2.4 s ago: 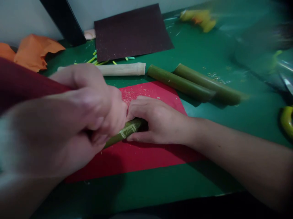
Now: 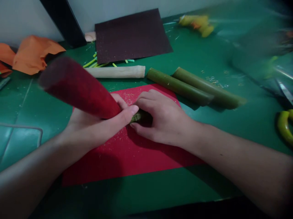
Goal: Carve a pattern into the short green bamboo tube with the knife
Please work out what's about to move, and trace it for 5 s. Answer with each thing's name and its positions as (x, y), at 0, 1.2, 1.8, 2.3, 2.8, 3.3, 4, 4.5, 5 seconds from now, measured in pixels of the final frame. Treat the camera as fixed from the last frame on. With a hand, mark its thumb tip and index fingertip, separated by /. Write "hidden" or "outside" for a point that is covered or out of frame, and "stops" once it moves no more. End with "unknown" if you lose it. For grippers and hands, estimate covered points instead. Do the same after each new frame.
red-handled carving knife: (82, 91) (83, 81) (77, 86) (91, 74) (93, 78) (94, 86) (97, 89) (78, 80) (100, 86)
short green bamboo tube with carved pattern: (137, 117) (131, 118) (131, 118) (132, 118) (132, 119) (135, 118) (136, 119) (130, 121) (136, 119)
left hand: (139, 102)/(127, 115) (127, 94)/(119, 108) (124, 96)/(120, 110) (129, 92)/(124, 108) (129, 99)/(119, 114) (132, 100)/(125, 114) (134, 101)/(122, 119) (129, 84)/(120, 106) (138, 99)/(124, 116)
right hand: (134, 122)/(137, 119) (133, 122)/(131, 114) (132, 122)/(131, 114) (129, 123)/(130, 115) (129, 123)/(130, 116) (130, 122)/(132, 117) (130, 122)/(132, 119) (130, 125)/(132, 117) (131, 122)/(131, 116)

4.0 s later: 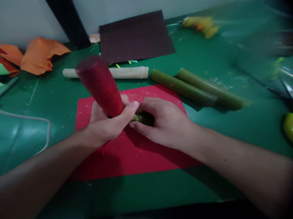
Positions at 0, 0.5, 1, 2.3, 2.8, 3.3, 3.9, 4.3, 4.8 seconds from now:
red-handled carving knife: (103, 89) (85, 80) (105, 86) (103, 84) (98, 81) (93, 81) (100, 84) (90, 78) (94, 83)
left hand: (138, 101)/(126, 119) (134, 85)/(124, 105) (142, 99)/(128, 116) (142, 97)/(131, 112) (142, 95)/(127, 116) (140, 93)/(131, 108) (143, 104)/(129, 118) (141, 90)/(128, 109) (140, 98)/(132, 112)

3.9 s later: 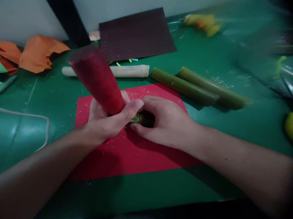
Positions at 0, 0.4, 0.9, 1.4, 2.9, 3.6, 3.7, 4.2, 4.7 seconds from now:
red-handled carving knife: (100, 82) (90, 76) (94, 81) (87, 86) (124, 78) (113, 78) (112, 78) (114, 79) (105, 73)
left hand: (144, 103)/(129, 117) (142, 88)/(129, 108) (142, 97)/(132, 111) (139, 90)/(130, 106) (150, 102)/(138, 115) (151, 99)/(133, 117) (151, 100)/(133, 118) (151, 102)/(132, 120) (149, 98)/(134, 113)
right hand: (135, 123)/(138, 118) (135, 123)/(137, 118) (135, 123)/(137, 118) (139, 123)/(142, 114) (132, 126)/(132, 118) (135, 126)/(134, 117) stops

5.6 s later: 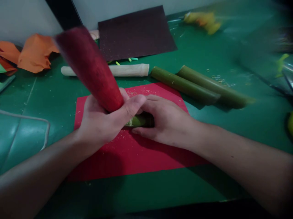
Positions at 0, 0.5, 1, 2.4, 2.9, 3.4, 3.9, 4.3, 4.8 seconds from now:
red-handled carving knife: (94, 72) (95, 79) (117, 81) (99, 78) (96, 71) (90, 77) (111, 81) (114, 83) (99, 76)
short green bamboo tube with carved pattern: (136, 121) (135, 122) (145, 123) (138, 122) (134, 120) (136, 121) (145, 119) (146, 123) (138, 120)
left hand: (148, 95)/(133, 115) (147, 96)/(135, 108) (153, 105)/(135, 121) (149, 95)/(134, 112) (130, 93)/(119, 108) (137, 94)/(130, 111) (142, 103)/(130, 121) (148, 107)/(131, 122) (147, 94)/(131, 114)

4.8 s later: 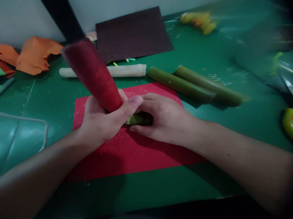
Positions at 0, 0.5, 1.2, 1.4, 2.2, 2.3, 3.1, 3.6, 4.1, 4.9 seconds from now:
red-handled carving knife: (95, 77) (106, 82) (110, 80) (111, 80) (106, 80) (106, 79) (107, 81) (93, 82) (107, 81) (103, 85)
short green bamboo tube with carved pattern: (136, 119) (143, 119) (143, 119) (143, 119) (142, 119) (142, 119) (142, 120) (138, 119) (141, 119) (141, 120)
left hand: (142, 94)/(128, 114) (146, 102)/(131, 115) (147, 102)/(128, 120) (146, 103)/(129, 120) (147, 103)/(131, 120) (146, 102)/(132, 117) (148, 104)/(132, 120) (144, 98)/(130, 115) (146, 103)/(130, 120) (146, 103)/(130, 120)

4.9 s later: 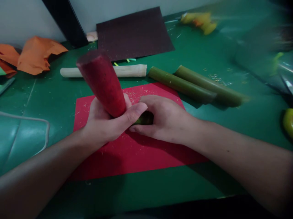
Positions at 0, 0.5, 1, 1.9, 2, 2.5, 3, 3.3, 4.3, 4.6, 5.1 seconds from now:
red-handled carving knife: (104, 85) (88, 77) (107, 84) (104, 85) (106, 85) (78, 81) (103, 83) (93, 79) (90, 76) (98, 77) (104, 79)
short green bamboo tube with carved pattern: (142, 120) (134, 119) (140, 120) (140, 120) (141, 120) (132, 119) (139, 120) (136, 118) (133, 120) (135, 120) (137, 120)
left hand: (147, 103)/(132, 120) (144, 91)/(132, 106) (148, 100)/(132, 119) (146, 102)/(131, 120) (146, 104)/(131, 121) (138, 87)/(127, 108) (145, 101)/(132, 117) (143, 93)/(134, 108) (143, 93)/(133, 105) (143, 91)/(130, 113) (145, 98)/(133, 112)

